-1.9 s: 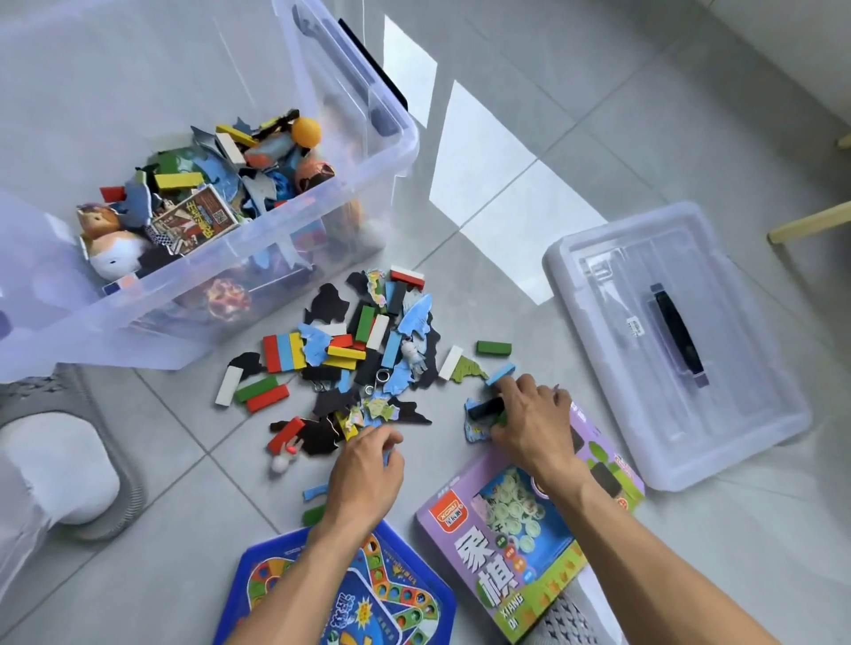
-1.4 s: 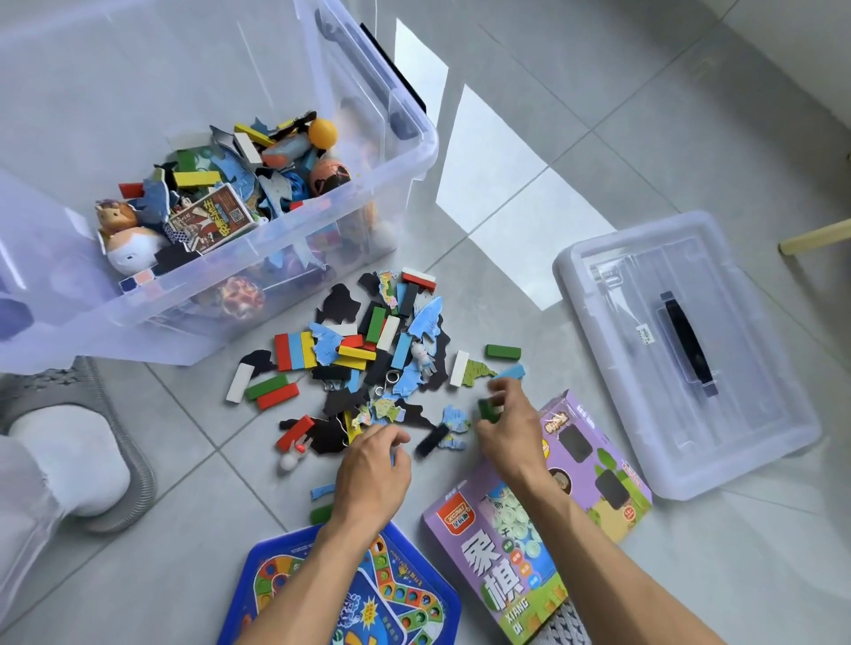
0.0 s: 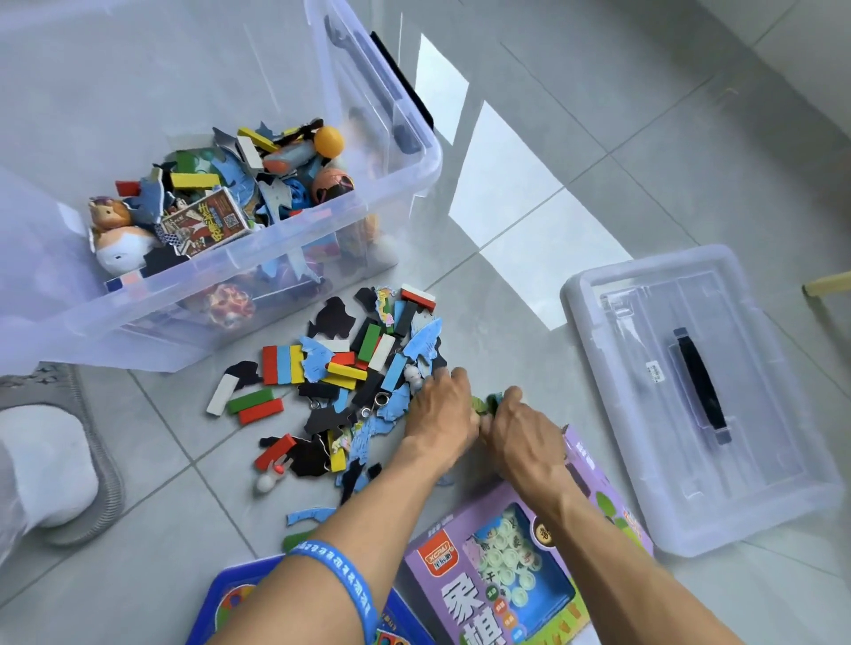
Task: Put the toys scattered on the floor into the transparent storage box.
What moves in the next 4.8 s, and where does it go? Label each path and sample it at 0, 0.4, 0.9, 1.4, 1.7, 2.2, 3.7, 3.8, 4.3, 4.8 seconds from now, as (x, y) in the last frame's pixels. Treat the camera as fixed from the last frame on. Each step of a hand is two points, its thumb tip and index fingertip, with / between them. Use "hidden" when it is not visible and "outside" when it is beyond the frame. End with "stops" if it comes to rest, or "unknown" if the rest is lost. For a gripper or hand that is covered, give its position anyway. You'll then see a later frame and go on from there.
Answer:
handful of green and blue blocks: (489, 403) (481, 430) (412, 510) (377, 486) (381, 476) (353, 476) hidden hidden hidden hidden
green block: (296, 541) (296, 541) (296, 541) (308, 543) (313, 516) hidden hidden hidden hidden hidden
handful of red, green and white blocks: hidden hidden hidden hidden hidden hidden (257, 469) (271, 465) (248, 462) (261, 406)
handful of black and yellow blocks: hidden hidden hidden hidden hidden hidden hidden (325, 463) (346, 455) (365, 449)
left hand: (465, 400)/(455, 383) (389, 421)/(406, 433) (275, 537)/(265, 527) (323, 535)/(288, 524) (320, 514)/(301, 487) (305, 499)/(310, 479) (264, 466)/(262, 453) (275, 473)/(269, 453) (254, 467)/(267, 463) (268, 408)/(250, 379)
right hand: (499, 412)/(509, 411) (470, 432)/(467, 448) (377, 514)/(384, 519) (367, 490)/(384, 489) (376, 476)/(392, 490) (334, 485)/(359, 489) (335, 469)/(335, 460) (319, 464)/(324, 453) (343, 489)/(328, 472) (357, 457)/(351, 448)

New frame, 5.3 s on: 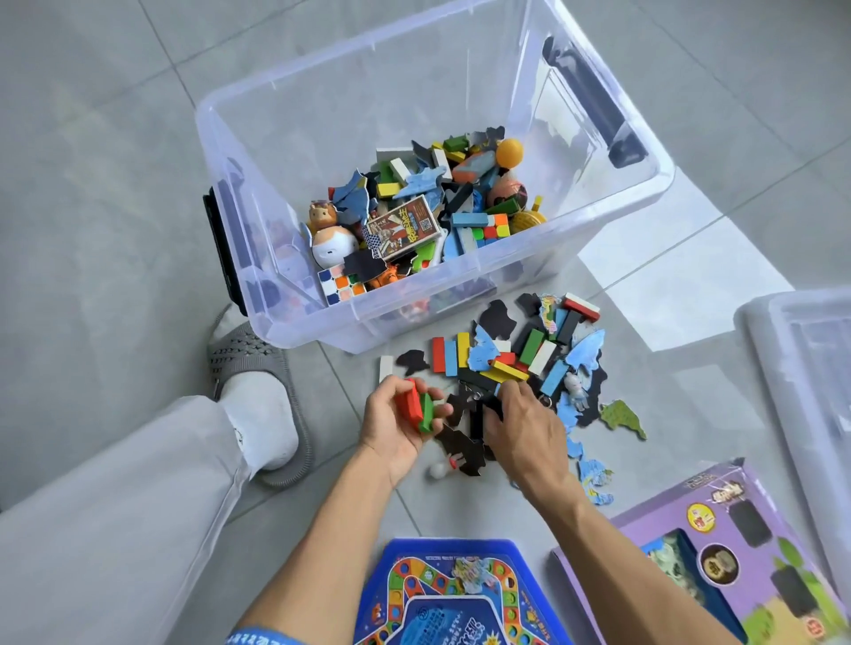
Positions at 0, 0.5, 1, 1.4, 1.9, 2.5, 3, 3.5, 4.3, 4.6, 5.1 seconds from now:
handful of red, green and white blocks: (416, 408) (390, 377) (425, 439) (404, 467) (317, 81) hidden hidden hidden hidden hidden hidden
handful of black and yellow blocks: (489, 410) (480, 416) (519, 461) (632, 513) (517, 109) hidden hidden hidden hidden hidden hidden
bunch of blue and black puzzle pieces: hidden hidden hidden hidden (520, 485) (520, 485) (529, 449) (542, 422) (538, 405) (528, 417) (455, 160)
left hand: (413, 389)/(423, 389) (402, 378)/(386, 374) (424, 409)/(427, 395) (411, 425)/(439, 405) outside/(328, 147) (504, 497)/(446, 432) (534, 473)/(491, 430) (495, 408)/(486, 395) (538, 421)/(533, 385) (534, 441)/(545, 413) (412, 110)/(433, 95)
right hand: (495, 404)/(509, 406) (476, 413)/(499, 415) (500, 465)/(523, 475) (569, 561)/(621, 504) (614, 61)/(574, 160) (549, 483)/(604, 463) (528, 470)/(576, 455) (583, 430)/(607, 417) (549, 421)/(554, 406) (552, 425)/(547, 414) (503, 85)/(487, 126)

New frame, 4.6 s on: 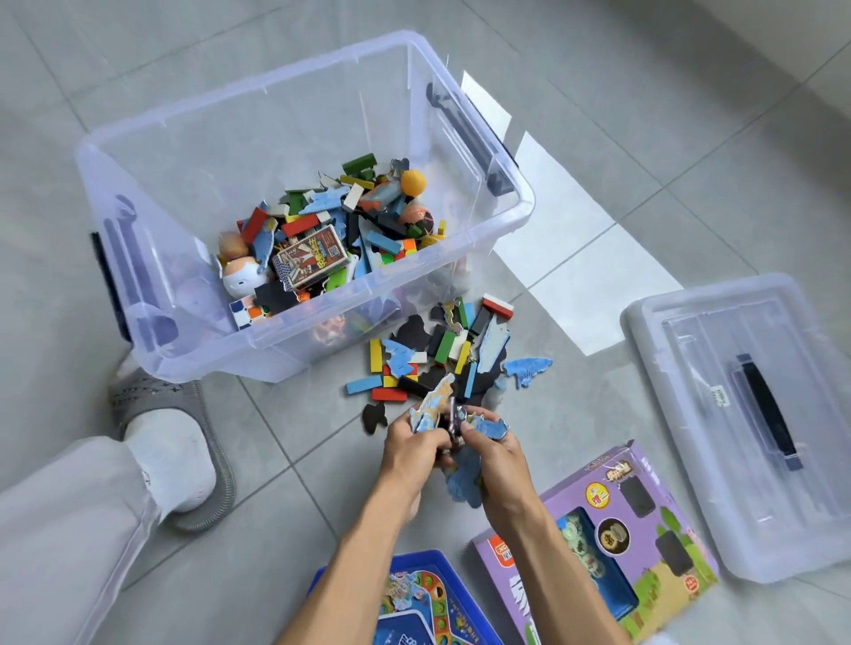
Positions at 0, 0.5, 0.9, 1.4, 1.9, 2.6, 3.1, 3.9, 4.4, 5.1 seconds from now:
bunch of blue and black puzzle pieces: (455, 426) (359, 185) (344, 187) (344, 187) (344, 187) hidden hidden hidden hidden hidden
small metal key clasp: hidden (409, 446) (409, 446) (409, 446) (396, 454) (420, 444) (427, 441) hidden hidden hidden
small colorful puzzle pieces: hidden (434, 502) (434, 502) (426, 453) (422, 426) (449, 420) (463, 431) hidden hidden hidden
left hand: (446, 448)/(456, 420) (234, 154)/(237, 143) (332, 408)/(338, 389) (407, 439)/(404, 433) (395, 450)/(395, 450) (416, 442)/(405, 439) (418, 441)/(418, 442) (394, 384)/(399, 367) (441, 356)/(452, 326) (378, 355)/(363, 347)
right hand: (463, 431)/(457, 421) (338, 128)/(339, 161) (490, 390)/(478, 383) (456, 454)/(453, 446) (428, 432)/(427, 423) (441, 422)/(448, 434) (453, 424)/(461, 435) (502, 397)/(503, 385) (461, 373)/(471, 368) (461, 352)/(472, 354)

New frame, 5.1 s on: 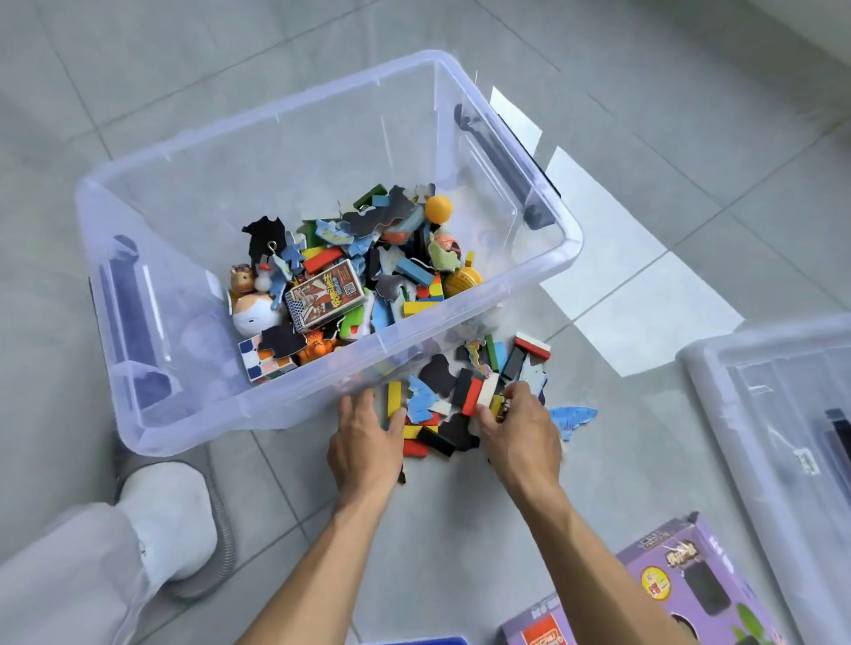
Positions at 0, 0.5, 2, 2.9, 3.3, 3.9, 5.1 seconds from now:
handful of yellow, blue and red blocks: (396, 406) (406, 403) (406, 444) (372, 505) outside hidden hidden
handful of black, yellow and red blocks: (499, 406) (512, 478) (446, 422) (500, 447) (384, 243) hidden hidden
small black puzzle piece: (390, 475) (390, 475) (390, 475) (390, 475) (390, 475) hidden (371, 540)
left hand: (400, 404)/(383, 393) (414, 406)/(402, 405) (414, 440)/(396, 437) (384, 469)/(395, 497) (8, 130)/(234, 231) outside (375, 547)/(366, 537)
right hand: (492, 404)/(504, 406) (484, 432)/(494, 435) (450, 425)/(460, 424) (487, 430)/(480, 463) (499, 123)/(419, 215) outside (534, 467)/(545, 452)

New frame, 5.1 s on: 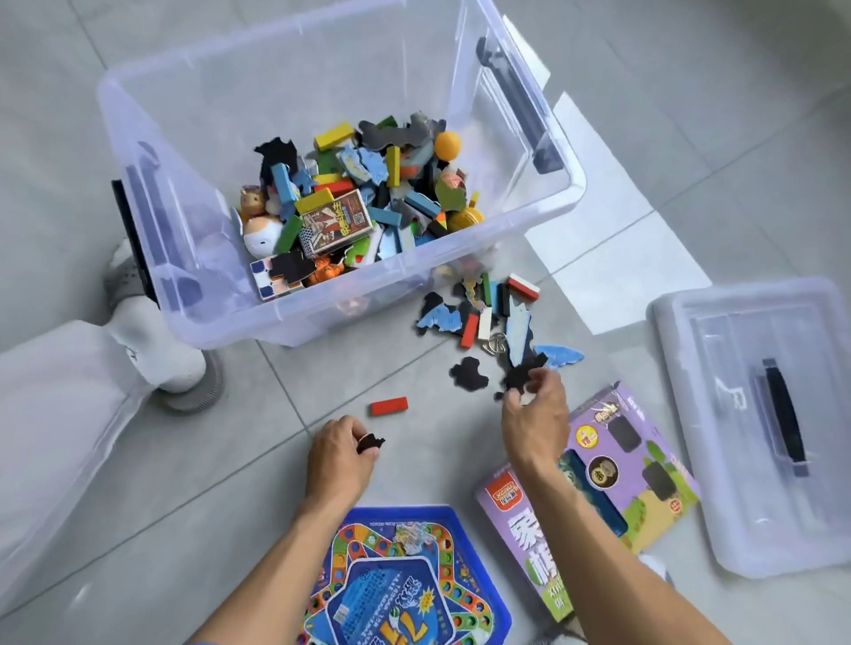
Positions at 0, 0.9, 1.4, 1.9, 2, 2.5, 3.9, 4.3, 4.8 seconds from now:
red block: (388, 406) (397, 403) (387, 392) (388, 411) (389, 410) (417, 383) (302, 156) stops
stack of pale blue and black puzzle pieces: (519, 356) (516, 349) (505, 366) (474, 368) (477, 368) (457, 394) (377, 167) stops
handful of green, blue and black blocks: hidden hidden hidden hidden hidden (494, 289) (494, 289) (490, 281) (518, 314)
handful of puzzle pieces and blocks: hidden hidden hidden hidden hidden (437, 317) (437, 317) (455, 307) (436, 332)
left hand: (374, 448)/(366, 439) (393, 402)/(384, 396) (389, 388)/(390, 408) (381, 415)/(396, 418) (385, 416)/(396, 420) (465, 383)/(441, 384) (432, 398)/(431, 374) (463, 331)/(454, 288) (442, 340)/(444, 335)
right hand: (516, 387)/(527, 377) (519, 382)/(537, 390) (495, 398)/(510, 405) (452, 383)/(474, 382) (455, 389)/(473, 388) (437, 423)/(449, 411) (520, 407)/(514, 404) (486, 279)/(499, 271) (518, 314)/(511, 305)

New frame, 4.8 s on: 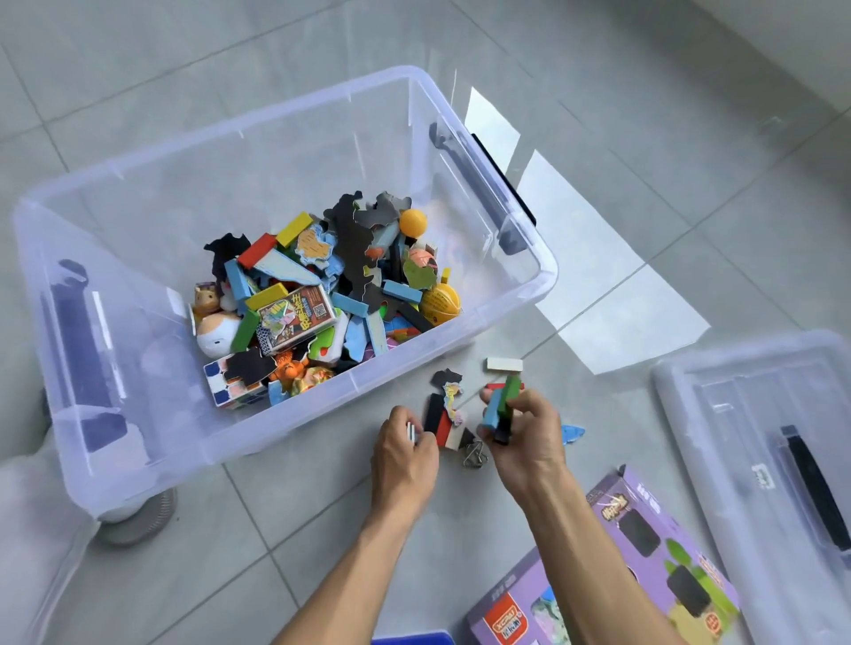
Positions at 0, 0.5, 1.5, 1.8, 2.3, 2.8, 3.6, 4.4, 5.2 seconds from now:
handful of green, blue and black blocks: (503, 406) (509, 392) (380, 218) hidden hidden hidden hidden hidden hidden
handful of puzzle pieces and blocks: (412, 431) (454, 426) (66, 255) hidden hidden hidden hidden hidden hidden
blue triangular puzzle piece: (572, 434) (572, 434) (572, 434) (572, 434) (572, 434) (572, 434) (572, 434) (572, 434) (549, 455)
metal ring and small puzzle pieces: hidden hidden (468, 576) (468, 576) (488, 449) (487, 464) (450, 487) (458, 470) (451, 469)
left hand: (420, 438)/(422, 433) (462, 436)/(433, 404) outside/(88, 206) (399, 482)/(410, 478) (508, 469)/(484, 437) (489, 473)/(488, 445) (453, 489)/(445, 477) (439, 481)/(445, 480) (460, 470)/(457, 454)
right hand: (502, 404)/(494, 395) (515, 398)/(507, 365) (454, 155)/(448, 206) (585, 506)/(568, 490) (532, 468)/(534, 444) (545, 469)/(541, 455) (497, 536)/(497, 529) (490, 478)/(493, 476) (535, 458)/(571, 477)

